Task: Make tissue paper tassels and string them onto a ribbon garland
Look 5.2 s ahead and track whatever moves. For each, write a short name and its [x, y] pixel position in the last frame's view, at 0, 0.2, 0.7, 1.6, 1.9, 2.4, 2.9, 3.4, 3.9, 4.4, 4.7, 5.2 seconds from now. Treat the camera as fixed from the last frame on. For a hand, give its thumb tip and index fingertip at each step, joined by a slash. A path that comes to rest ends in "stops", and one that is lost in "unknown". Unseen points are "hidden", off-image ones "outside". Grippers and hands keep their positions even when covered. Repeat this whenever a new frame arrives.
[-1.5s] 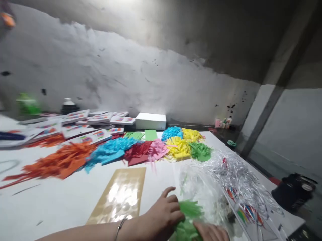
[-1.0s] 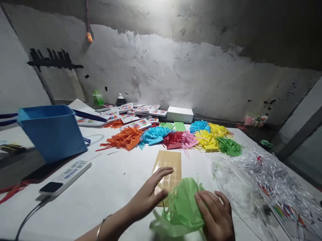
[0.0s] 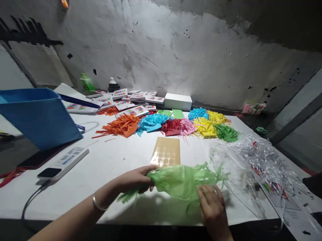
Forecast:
light green fringed tissue sheet (tassel): [176, 181] [166, 185] [169, 187] [168, 188] [165, 186] [166, 186] [169, 192] [168, 189] [167, 197] [169, 196] [166, 195] [167, 200]
left hand: [151, 184]/[162, 174] [136, 180]/[147, 165] [157, 201]/[163, 201] [160, 181]/[159, 186] [160, 179]/[159, 185] [163, 189]/[164, 192] [161, 189]/[159, 195] [163, 190]/[163, 185] [162, 193]/[159, 200] [159, 189]/[159, 194] [161, 192]/[162, 193] [162, 196]/[160, 199]
right hand: [207, 199]/[197, 189] [186, 204]/[179, 197] [184, 214]/[185, 200] [177, 180]/[176, 187] [171, 190]/[168, 189] [170, 193]/[167, 190] [176, 194]/[174, 200] [171, 194]/[170, 200] [176, 199]/[171, 198] [180, 193]/[178, 196] [172, 195]/[170, 202] [176, 200]/[172, 205]

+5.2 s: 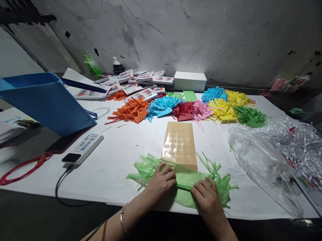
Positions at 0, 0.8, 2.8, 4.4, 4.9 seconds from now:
light green fringed tissue sheet (tassel): [184, 188] [183, 181] outside [239, 214] [248, 215]
left hand: [178, 183]/[176, 186] [182, 180]/[179, 185] [203, 169]/[202, 158] [278, 214]/[270, 221] [266, 165]/[263, 163]
right hand: [194, 190]/[189, 193] [190, 186]/[184, 187] outside [270, 221]/[254, 209] unknown

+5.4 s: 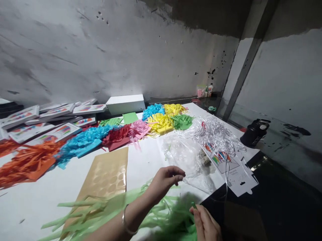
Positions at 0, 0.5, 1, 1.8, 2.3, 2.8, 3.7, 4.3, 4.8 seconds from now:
light green fringed tissue sheet (tassel): [190, 221] outside outside [74, 227] [17, 232] stops
light green fringed tissue sheet (tassel): [128, 210] [128, 210] [128, 210] [128, 210] [132, 218] [132, 226] outside [127, 238] outside
left hand: [184, 178]/[185, 176] [147, 221]/[148, 222] outside [21, 199]/[31, 197] outside/[125, 226] outside outside [110, 237]/outside outside
right hand: [194, 213]/[188, 209] [157, 231]/[150, 237] outside [124, 235]/[122, 219] outside/[129, 226] [166, 205]/[168, 191] outside [126, 240]/[121, 232] outside

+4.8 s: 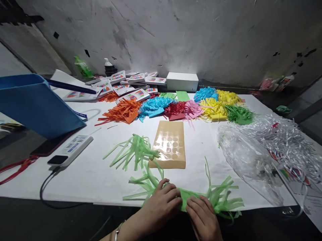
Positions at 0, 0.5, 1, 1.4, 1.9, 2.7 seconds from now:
left hand: [180, 204]/[183, 204] [174, 188]/[175, 192] [177, 197]/[176, 204] [178, 201]/[179, 205] [180, 203]/[179, 207] [173, 197]/[174, 203]
right hand: [195, 213]/[186, 208] [199, 194]/[193, 191] [199, 203]/[195, 206] [197, 208]/[191, 204] [198, 205]/[193, 207] [196, 199]/[191, 201]

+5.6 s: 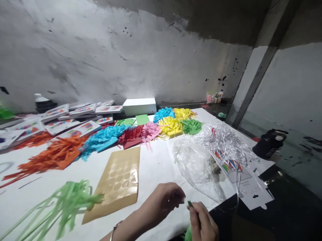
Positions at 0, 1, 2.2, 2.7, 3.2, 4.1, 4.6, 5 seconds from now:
light green fringed tissue sheet (tassel): [190, 224] outside [20, 217] stops
stack of yellow fringed tissue sheets: [171, 127] [171, 127] [171, 127] [168, 126] [162, 116] [146, 202] [144, 215] [146, 217]
left hand: [179, 202]/[184, 204] [138, 240]/outside [82, 157]/[83, 150] [174, 134]/[173, 131] [158, 99]/[157, 102] [123, 193]/[136, 188] [127, 200]/[136, 192] [132, 208]/[139, 196]
right hand: [193, 211]/[188, 208] outside unknown

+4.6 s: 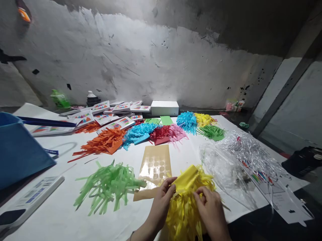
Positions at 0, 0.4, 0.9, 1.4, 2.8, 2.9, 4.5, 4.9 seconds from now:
stack of yellow fringed tissue sheets: [187, 199] [190, 201] [190, 201] [189, 201] [189, 200] [188, 199] [195, 132] [195, 132]
thin yellow fringed tissue sheet: hidden hidden hidden hidden hidden hidden [204, 185] [179, 210]
left hand: [177, 183]/[178, 180] [182, 190]/[182, 184] [184, 194]/[184, 186] [182, 195]/[182, 187] [179, 185]/[183, 185] [179, 186]/[181, 189] [199, 189]/[208, 193] [163, 223]/[166, 198]
right hand: [193, 191]/[195, 196] [185, 194]/[180, 197] [190, 198]/[183, 193] [187, 195]/[186, 200] [193, 179]/[188, 179] [195, 177]/[190, 178] unknown

